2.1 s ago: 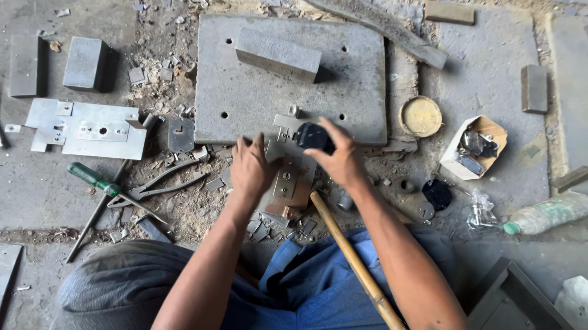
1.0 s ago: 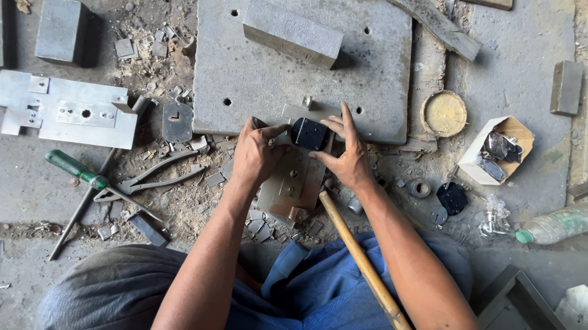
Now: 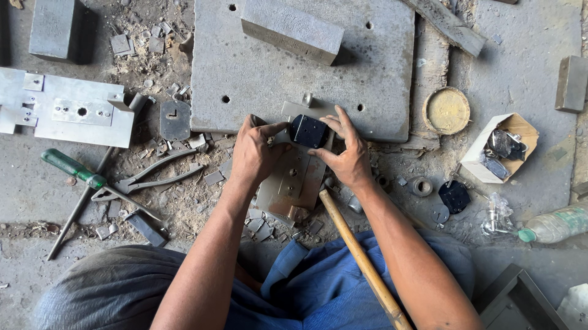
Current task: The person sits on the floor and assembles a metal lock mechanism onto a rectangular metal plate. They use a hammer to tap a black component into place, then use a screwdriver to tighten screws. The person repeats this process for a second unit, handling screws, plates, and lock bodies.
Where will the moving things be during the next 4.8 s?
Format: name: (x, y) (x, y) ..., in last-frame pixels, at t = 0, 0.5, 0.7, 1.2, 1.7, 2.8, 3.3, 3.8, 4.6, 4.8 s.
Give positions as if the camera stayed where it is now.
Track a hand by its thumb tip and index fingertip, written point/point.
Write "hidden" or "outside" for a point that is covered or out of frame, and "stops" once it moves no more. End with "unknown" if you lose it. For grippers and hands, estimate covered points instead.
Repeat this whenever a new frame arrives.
black lock body: (309, 131) (308, 133) (308, 132) (307, 130) (307, 130) (298, 162) stops
left hand: (287, 150)/(285, 123) (287, 150)/(284, 123) (286, 150)/(283, 123) (285, 149)/(284, 122) (287, 149)/(284, 121) (262, 149)/(247, 104) outside (74, 263)/(82, 255) (60, 203)/(39, 176) (83, 195)/(56, 163)

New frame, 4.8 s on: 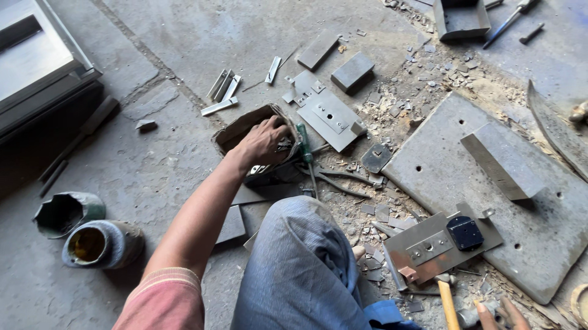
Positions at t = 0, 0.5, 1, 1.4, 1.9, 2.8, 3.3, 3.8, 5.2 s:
left hand: (283, 155)/(289, 130) (231, 153)/(232, 156) (265, 149)/(277, 133) (227, 152)/(227, 155) (260, 139)/(260, 138) (263, 128)/(265, 122) (267, 124)/(261, 123) (257, 129)/(258, 128) (259, 114)/(263, 117)

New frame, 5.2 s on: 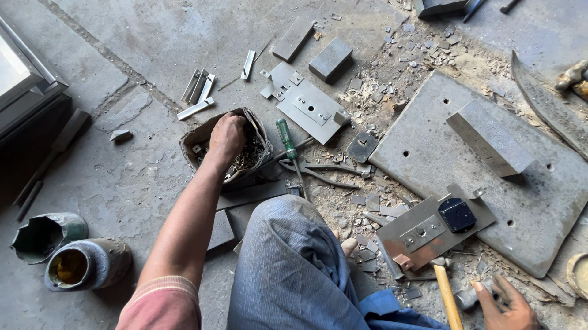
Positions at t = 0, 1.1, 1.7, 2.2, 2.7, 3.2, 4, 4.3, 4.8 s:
small metal screw: hidden hidden hidden (404, 148) (420, 170) (420, 170) (461, 171) (481, 236) (445, 242)
left hand: (240, 117)/(245, 120) (232, 121)/(238, 126) (247, 118)/(248, 121) (420, 151)/(408, 153) (437, 160)/(429, 158) (414, 188)/(403, 181) (421, 195)/(413, 184) (436, 223)/(457, 187) (441, 226)/(465, 203)
right hand: (476, 286)/(497, 277) (476, 286)/(497, 276) (469, 284)/(488, 274) (482, 288)/(501, 273) (497, 293)/(512, 278) (473, 204)/(477, 199) (469, 170)/(470, 166) (510, 233)/(507, 229) (460, 241)/(461, 237)

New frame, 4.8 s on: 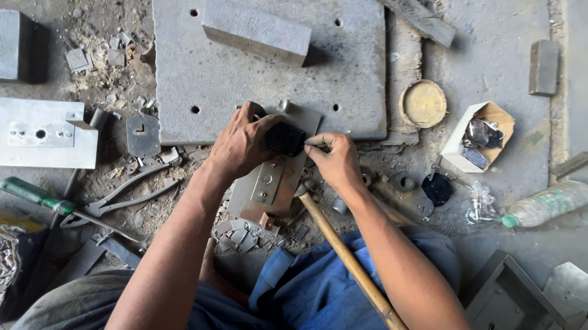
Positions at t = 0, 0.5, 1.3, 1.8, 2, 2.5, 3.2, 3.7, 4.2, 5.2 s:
black lock body: (285, 139) (286, 138) (283, 142) (291, 139) (295, 138) (276, 135) (269, 134) (271, 133) (269, 134) (286, 143)
left hand: (278, 154)/(283, 116) (277, 152)/(282, 115) (269, 152)/(280, 118) (280, 147)/(288, 116) (284, 144)/(293, 117) (270, 152)/(278, 115) (263, 150)/(269, 115) (266, 151)/(272, 115) (263, 151)/(269, 116) (274, 151)/(282, 119)
right hand: (307, 148)/(306, 143) (305, 148)/(305, 142) (304, 152)/(306, 148) (311, 149)/(313, 146) (315, 148)/(314, 150) (303, 148)/(305, 162) (306, 144)/(307, 154) stops

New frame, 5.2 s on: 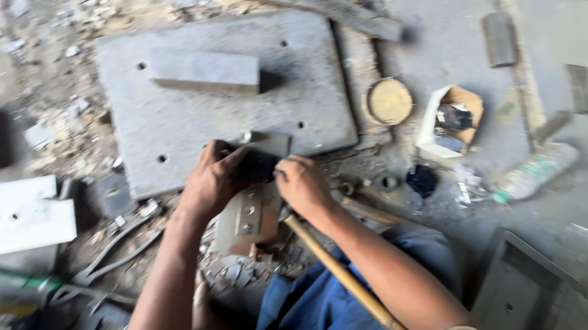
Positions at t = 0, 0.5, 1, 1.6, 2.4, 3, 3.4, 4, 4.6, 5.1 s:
left hand: (245, 177)/(246, 144) (250, 182)/(247, 146) (250, 183)/(248, 147) (250, 187)/(247, 149) (249, 187)/(246, 149) (248, 187)/(246, 149) (247, 189)/(245, 150) (249, 188)/(246, 149) (249, 185)/(247, 147) (248, 184)/(246, 146)

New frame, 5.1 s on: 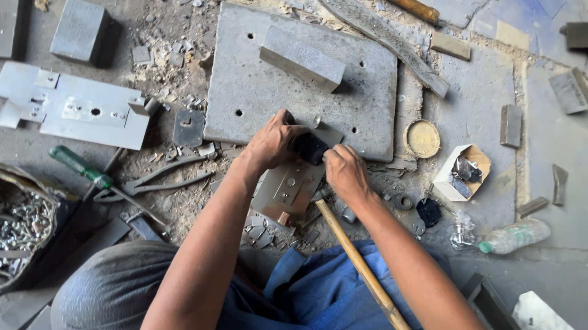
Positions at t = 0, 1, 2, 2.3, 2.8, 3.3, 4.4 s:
black lock body: (311, 148) (304, 145) (291, 138) stops
left hand: (297, 159)/(308, 127) (295, 159)/(306, 126) (289, 139)/(298, 124) (291, 139)/(301, 126) (289, 137)/(302, 127) (290, 135)/(301, 125) (288, 143)/(299, 115)
right hand: (328, 157)/(330, 159) (304, 135)/(305, 134) (300, 141)/(297, 133) (302, 139)/(299, 133) (304, 140)/(301, 136) (305, 137)/(302, 135) (306, 132)/(305, 137)

